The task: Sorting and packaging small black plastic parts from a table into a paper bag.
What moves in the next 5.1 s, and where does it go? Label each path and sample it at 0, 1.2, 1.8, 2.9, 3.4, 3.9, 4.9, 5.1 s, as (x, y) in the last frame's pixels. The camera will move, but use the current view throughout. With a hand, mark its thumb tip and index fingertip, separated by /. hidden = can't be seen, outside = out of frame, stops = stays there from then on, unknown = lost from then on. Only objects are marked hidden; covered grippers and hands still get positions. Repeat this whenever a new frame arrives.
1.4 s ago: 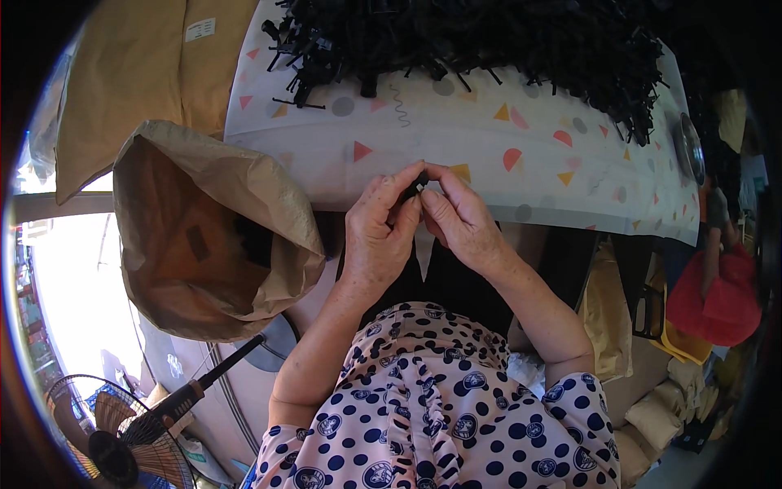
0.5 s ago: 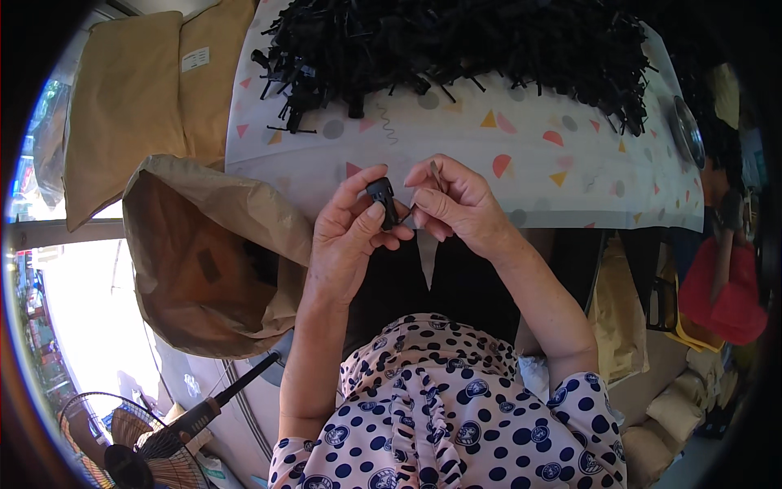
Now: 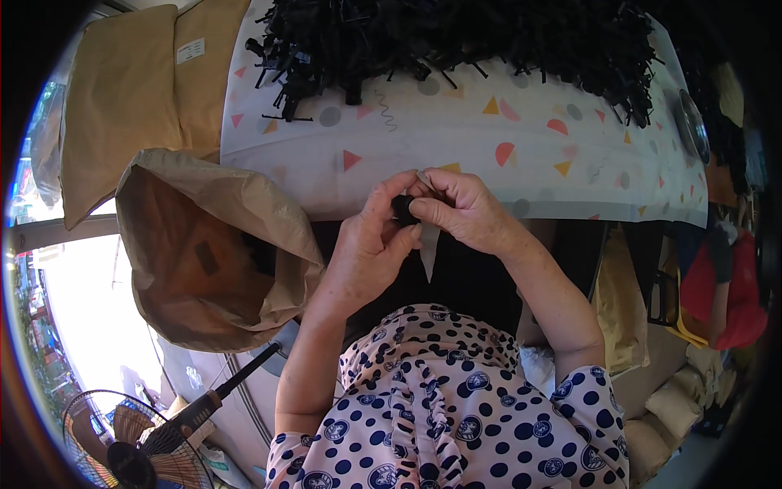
small black plastic part: (404, 209) (368, 206) (325, 216) hidden hidden hidden hidden hidden
small black plastic part: hidden hidden hidden hidden (487, 115) (464, 181) (386, 192) (384, 176)
small metal trimming blade: (425, 181) (380, 208) (339, 220) hidden hidden hidden hidden (416, 176)
left hand: (413, 228)/(412, 175) (383, 220)/(376, 199) (341, 226)/(329, 209) (210, 263)/(191, 249) (429, 210)/(422, 167) (470, 206)/(454, 157) (378, 207)/(383, 179) (385, 190)/(376, 159)
right hand: (410, 206)/(412, 204) (385, 210)/(386, 213) (347, 220)/(347, 224) (381, 32)/(398, 7) (487, 96)/(493, 98) (470, 177)/(465, 163) (388, 197)/(382, 170) (408, 190)/(398, 170)

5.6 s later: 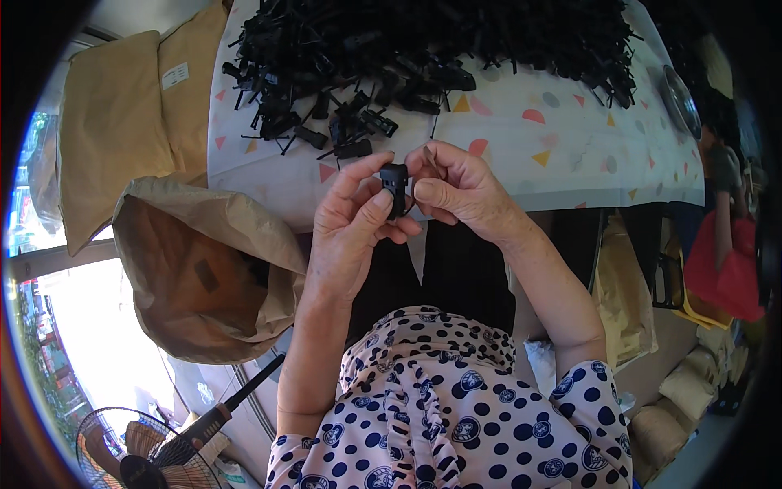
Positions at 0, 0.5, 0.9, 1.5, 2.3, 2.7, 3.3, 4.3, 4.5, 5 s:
small black plastic part: (395, 188) (405, 200) (376, 214) (343, 217) (313, 256) (335, 245) (385, 186) (344, 388) (341, 383) hidden
small black plastic part: hidden hidden hidden hidden hidden (367, 147) (423, 167) (370, 366) (359, 357) (357, 389)
small metal trimming blade: (431, 160) (427, 172) (390, 185) (350, 213) (347, 118) hidden hidden (387, 371) hidden hidden
left hand: (384, 191)/(386, 156) (414, 219)/(408, 172) (388, 225)/(379, 178) (353, 228)/(339, 205) (297, 228)/(306, 231) (324, 193)/(349, 190) (388, 123)/(405, 127) (352, 359)/(371, 349) (353, 359)/(358, 344) (361, 395)/(355, 384)
right hand: (416, 182)/(407, 174) (412, 199)/(417, 195) (380, 210)/(385, 214) (350, 220)/(352, 222) (343, 133)/(358, 144) (382, 149)/(385, 150) (437, 160)/(439, 168) (394, 360)/(377, 363) (372, 353)/(356, 351) (365, 402)/(354, 376)

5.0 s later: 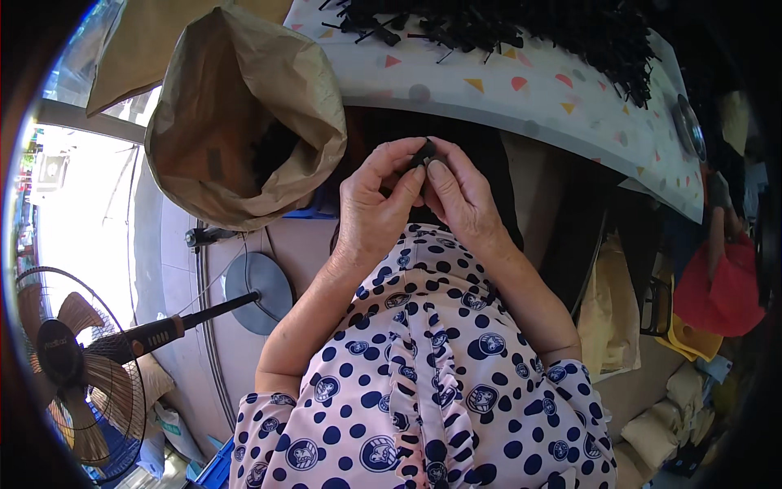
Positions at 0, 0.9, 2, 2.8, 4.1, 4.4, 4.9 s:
small black plastic part: (423, 154) (403, 147) (417, 165) hidden hidden hidden hidden
small black plastic part: hidden hidden hidden hidden (463, 138) (452, 167) (441, 179)
left hand: (422, 172)/(423, 145) (403, 155)/(399, 129) (428, 182)/(423, 156) (287, 145)/(283, 101) (465, 172)/(455, 119) (454, 207)/(453, 145) (437, 196)/(445, 168)
right hand: (436, 162)/(419, 144) (438, 168)/(433, 158) (439, 172)/(427, 176) (467, 38)/(480, 29) (460, 155)/(466, 157) (445, 187)/(451, 182) (452, 196)/(440, 187)

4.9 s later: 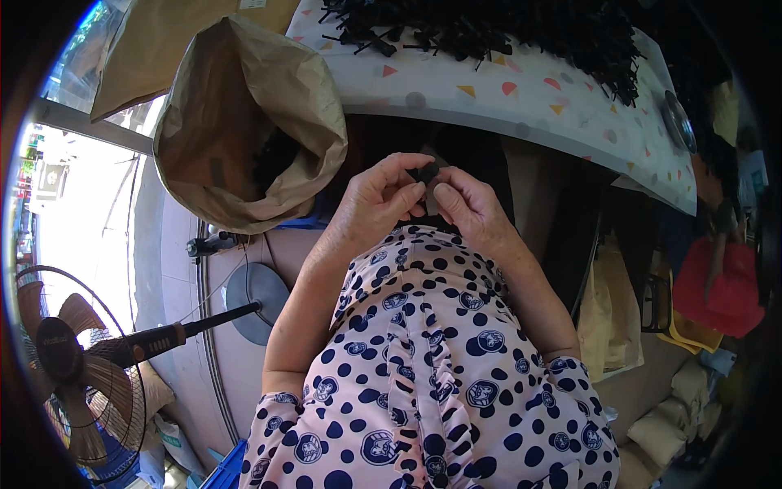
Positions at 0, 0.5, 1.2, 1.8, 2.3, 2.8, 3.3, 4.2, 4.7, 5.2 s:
small black plastic part: (426, 174) (428, 171) (413, 176) (414, 166) (428, 182) (419, 170) (310, 110) hidden hidden hidden
small black plastic part: hidden hidden hidden hidden hidden hidden hidden (453, 67) (411, 156) (409, 166)
small metal trimming blade: hidden (431, 177) (450, 169) (463, 164) (451, 163) (429, 169) hidden hidden (430, 149) (418, 164)
left hand: (422, 190)/(430, 164) (419, 185)/(429, 159) (411, 182)/(418, 161) (406, 164)/(411, 146) (429, 201)/(434, 168) (424, 187)/(421, 164) (319, 118)/(312, 96) (401, 142)/(376, 92) (418, 172)/(417, 140) (416, 177)/(416, 157)
right hand: (436, 188)/(426, 182) (437, 180)/(419, 167) (424, 172)/(407, 172) (446, 175)/(440, 173) (436, 179)/(436, 182) (433, 175)/(426, 182) (470, 77)/(468, 62) (484, 73)/(476, 74) (421, 154)/(418, 158) (423, 167)/(419, 174)

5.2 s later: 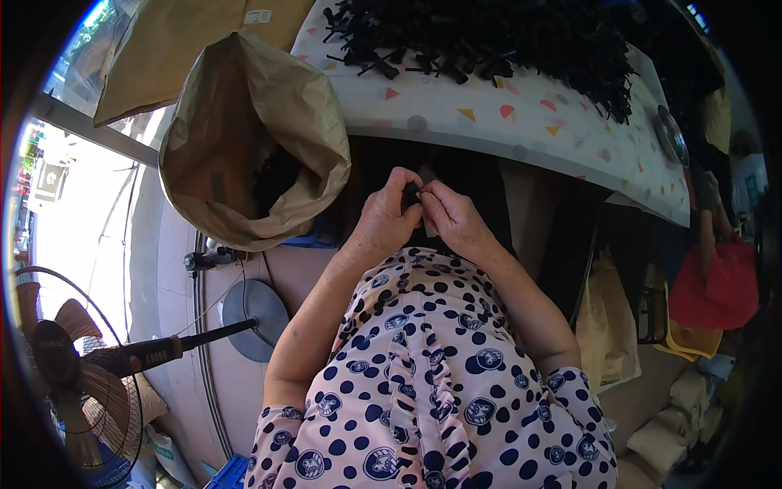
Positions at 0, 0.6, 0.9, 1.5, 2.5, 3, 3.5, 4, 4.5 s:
small black plastic part: (411, 196) (402, 194) (382, 190) (430, 210) (421, 189) hidden hidden hidden hidden
small black plastic part: hidden hidden hidden hidden hidden hidden (426, 178) (441, 222) (425, 217)
small metal trimming blade: (419, 194) (412, 190) (422, 190) (446, 189) hidden hidden hidden hidden hidden
left hand: (417, 207)/(417, 187) (406, 204)/(404, 182) (382, 185)/(388, 165) (429, 218)/(436, 197) (416, 196)/(426, 173) (275, 166)/(261, 147) (399, 169)/(425, 163) (439, 237)/(447, 195) (430, 232)/(427, 199)
right hand: (424, 197)/(420, 204) (414, 197)/(407, 200) (429, 196)/(420, 191) (436, 200)/(428, 202) (425, 188)/(409, 177) (463, 79)/(475, 66) (444, 178)/(439, 156) (457, 222)/(452, 193) (442, 225)/(435, 226)

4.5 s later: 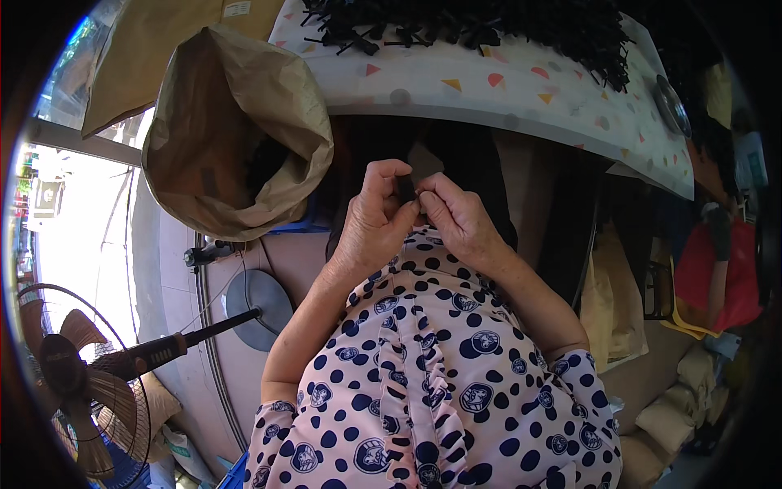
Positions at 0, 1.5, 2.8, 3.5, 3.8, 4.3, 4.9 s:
small black plastic part: (406, 189) (430, 196) (415, 173) hidden hidden hidden hidden
small black plastic part: hidden hidden hidden hidden hidden (424, 145) (426, 185)
small metal trimming blade: hidden (451, 170) hidden hidden hidden hidden (439, 185)
left hand: (412, 205)/(406, 170) (426, 192)/(440, 174) (410, 185)/(419, 154) (258, 155)/(244, 134) (340, 134)/(329, 107) (434, 156)/(429, 128) (435, 195)/(430, 171)
right hand: (424, 197)/(417, 198) (436, 188)/(426, 181) (419, 174)/(403, 164) (406, 40)/(413, 35) (429, 55)/(431, 53) (444, 178)/(442, 173) (443, 187)/(436, 190)

